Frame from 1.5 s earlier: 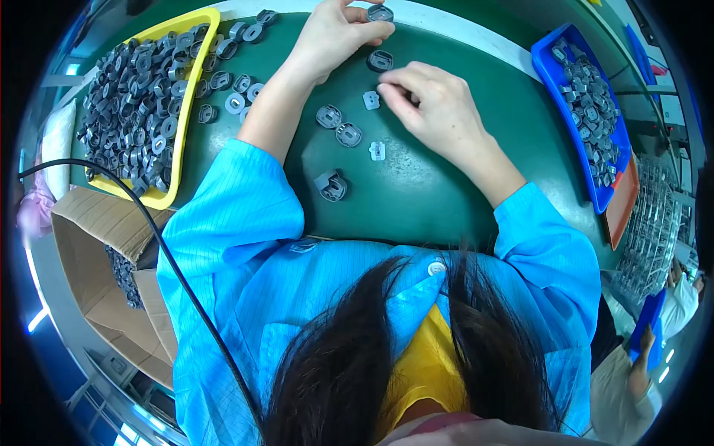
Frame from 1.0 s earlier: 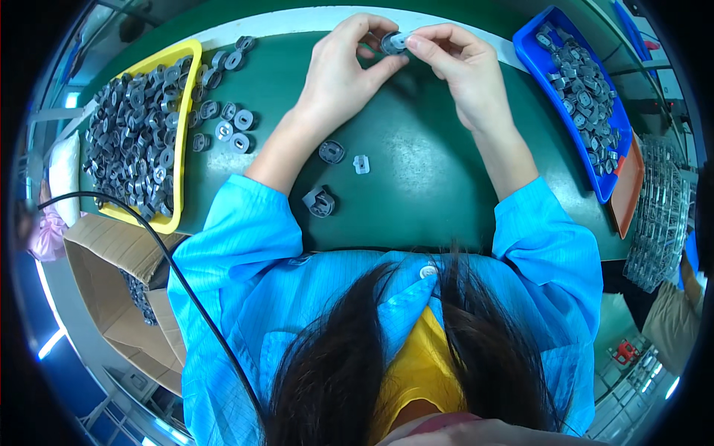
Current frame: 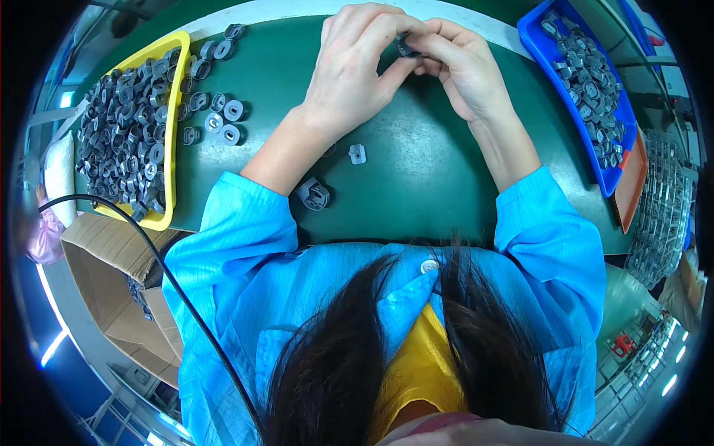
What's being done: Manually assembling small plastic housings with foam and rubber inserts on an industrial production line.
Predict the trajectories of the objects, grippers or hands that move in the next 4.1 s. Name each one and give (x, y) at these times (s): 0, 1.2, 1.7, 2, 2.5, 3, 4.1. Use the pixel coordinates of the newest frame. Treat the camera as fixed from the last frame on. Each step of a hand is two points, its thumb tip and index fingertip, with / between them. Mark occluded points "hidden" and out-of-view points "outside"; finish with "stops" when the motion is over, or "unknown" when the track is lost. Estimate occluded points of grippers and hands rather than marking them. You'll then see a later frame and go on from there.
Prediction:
dark gray plastic housing: (353, 60) (353, 60) (370, 36) (369, 30) (395, 32) (396, 39) (406, 46)
small pale insert: (357, 154) (357, 154) (359, 152) (336, 157) (401, 25) hidden hidden
left hand: (404, 58)/(410, 28) (343, 73)/(355, 40) (376, 51)/(374, 36) (371, 45)/(367, 20) (402, 50)/(394, 20) (402, 57)/(397, 28) (403, 73)/(412, 37)
right hand: (411, 38)/(397, 32) (606, 64)/(622, 58) (373, 151)/(354, 146) (346, 157)/(343, 146) (404, 29)/(403, 29) (395, 52)/(400, 41) (406, 53)/(395, 46)

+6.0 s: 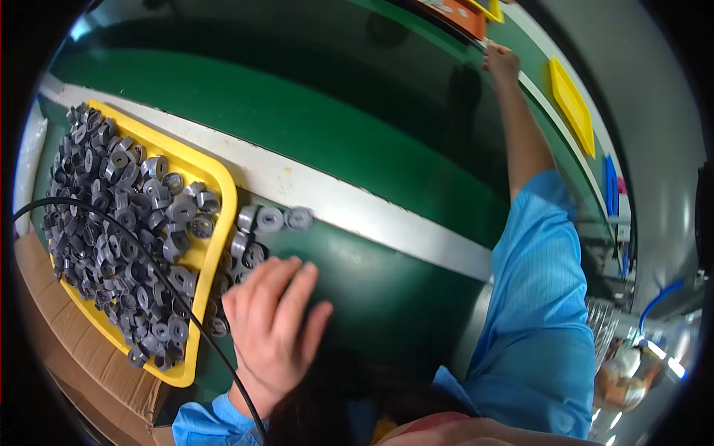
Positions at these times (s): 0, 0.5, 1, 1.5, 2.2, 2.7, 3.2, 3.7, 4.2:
orange plastic tray: (452, 13) (466, 13) (478, 188) (454, 337) (485, 21) (474, 78) (474, 78) (474, 78) hidden
pile of pale inserts: hidden outside (431, 127) (392, 239) (426, 296) (392, 270) stops
bunch of dark gray housings: hidden hidden hidden hidden hidden hidden (156, 267) (203, 304) (275, 319)
left hand: (326, 311)/(314, 270) (340, 315)/(339, 282) (344, 251)/(333, 209) (310, 223)/(355, 180) (419, 313)/(423, 262) (271, 296)/(212, 287) (142, 224)/(103, 204) (209, 245)/(140, 202) (286, 267)/(259, 242)
right hand: (500, 36)/(503, 43) (498, 48)/(499, 53) (509, 214)/(526, 189) (493, 277)/(509, 265) (523, 46)/(520, 48) (223, 59)/(229, 49) (123, 185)/(142, 141) (190, 175)/(190, 152) (298, 231)/(271, 185)

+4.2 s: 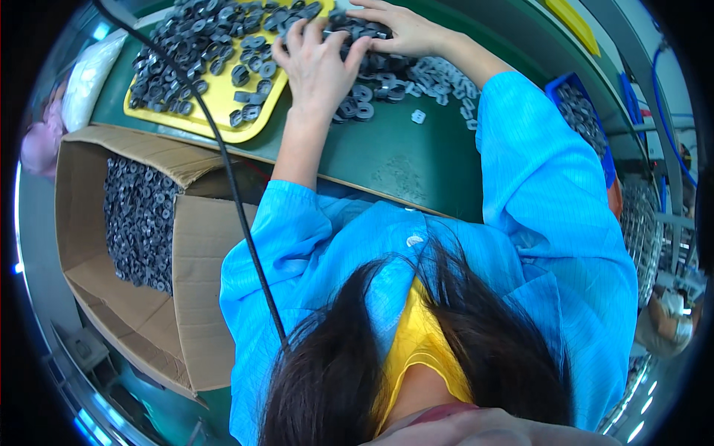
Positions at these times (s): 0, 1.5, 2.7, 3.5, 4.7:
bunch of dark gray housings: (363, 50) (389, 45) stops
dark gray plastic housing: hidden (422, 10) (488, 88) (504, 89) (556, 100)
dark gray plastic housing: hidden hidden (475, 90) (489, 89) (478, 67)
left hand: (366, 42)/(348, 29) (423, 17)/(414, 15) (493, 98)/(498, 72) (496, 101)/(510, 79) (481, 78)/(482, 58)
right hand: (369, 41)/(353, 12) (503, 68)/(491, 63) (511, 88)/(504, 83) (511, 87)/(508, 80) (558, 102)/(559, 94)

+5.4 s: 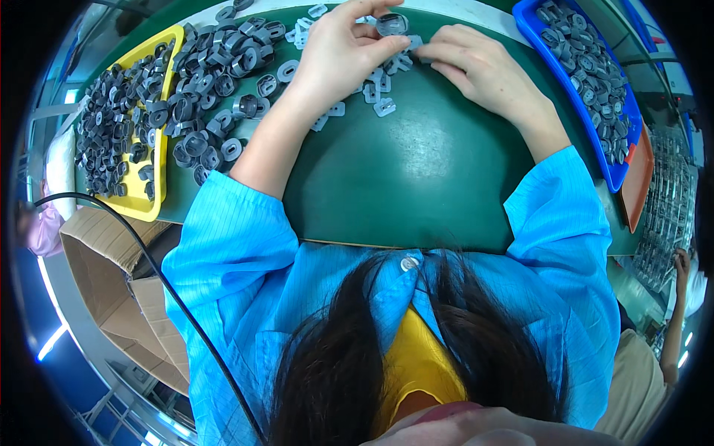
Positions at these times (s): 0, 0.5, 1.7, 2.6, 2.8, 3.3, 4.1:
dark gray plastic housing: (392, 25) (423, 34) (433, 59) (424, 53) (444, 54) (483, 58) hidden
small pale insert: (425, 57) (430, 29) hidden hidden hidden hidden hidden
left hand: (399, 41)/(395, 11) (427, 51)/(421, 18) (429, 73)/(444, 19) (426, 71)/(444, 15) (433, 75)/(461, 37) (447, 57)/(439, 12) (374, 0)/outside
right hand: (433, 70)/(422, 60) (440, 37)/(435, 33) (432, 53)/(422, 54) (438, 52)/(419, 37) (438, 59)/(431, 42) (480, 52)/(477, 39) (421, 40)/(428, 32)

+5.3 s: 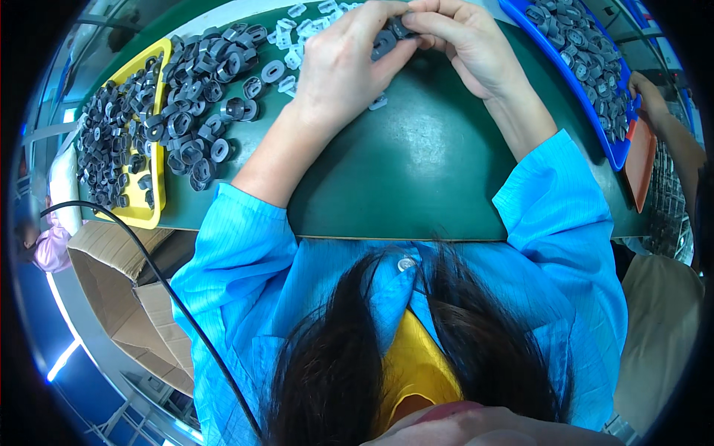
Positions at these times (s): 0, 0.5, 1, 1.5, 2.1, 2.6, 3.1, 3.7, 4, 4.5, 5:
dark gray plastic housing: (399, 27) (407, 41) (473, 44) hidden hidden hidden hidden hidden hidden hidden hidden
dark gray plastic housing: (383, 45) (377, 50) (401, 54) (392, 37) (382, 19) (391, 25) (406, 30) (418, 31) (443, 49) hidden hidden
left hand: (405, 39)/(399, 5) (395, 59)/(409, 28) (409, 68)/(407, 32) (358, 14)/outside (385, 40)/(373, 11) (396, 42)/(381, 13) (401, 48)/(404, 13) (416, 54)/(425, 13) (420, 72)/(438, 23) (268, 85)/(288, 44) (366, 5)/(361, 4)
right hand: (400, 24)/(392, 24) (400, 46)/(395, 37) (485, 36)/(479, 26) (484, 32)/(478, 18) (405, 34)/(396, 31) (400, 32)/(405, 23) (405, 31)/(400, 30) (416, 42)/(396, 19) (448, 51)/(424, 31) (597, 38)/(614, 36) (403, 27)/(401, 17)

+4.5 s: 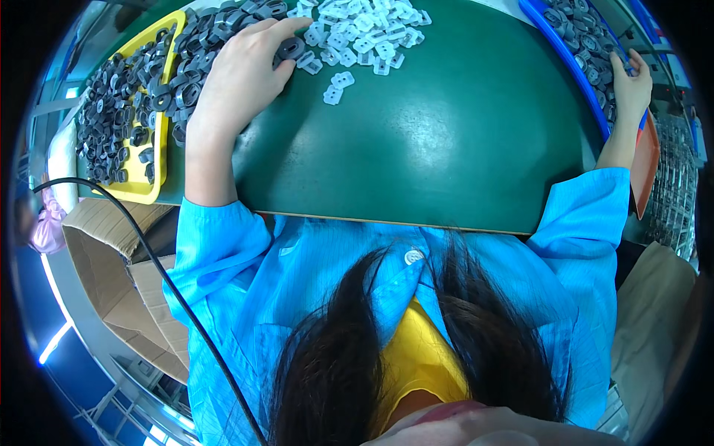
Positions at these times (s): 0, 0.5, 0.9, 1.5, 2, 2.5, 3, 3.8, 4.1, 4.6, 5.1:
dark gray plastic housing: hidden (395, 3) outside (418, 6) (419, 7) (442, 22) (437, 30) hidden hidden hidden hidden
small pale insert: hidden hidden (447, 26) (429, 1) hidden hidden hidden hidden hidden hidden hidden
dark gray plastic housing: hidden hidden (362, 8) (395, 23) (400, 20) (404, 27) (408, 35) outside outside (436, 6) (424, 9)
small pale insert: hidden hidden hidden hidden hidden hidden hidden (428, 34) (428, 34) (466, 18) (431, 9)
left hand: (281, 62)/(306, 21) outside (395, 18)/outside (412, 23)/outside (414, 23)/outside (427, 31)/outside (429, 44)/(435, 14) (403, 13)/outside (391, 9)/outside (427, 28)/outside (424, 25)/outside
right hand: (610, 47)/(627, 46) (423, 15)/(422, 6) (440, 26)/(432, 18) outside (429, 6)/outside (436, 7)/(426, 8) (437, 33)/(430, 24) (597, 29)/(607, 24) (487, 18)/(489, 7) (461, 20)/(460, 17) (430, 14)/(432, 15)

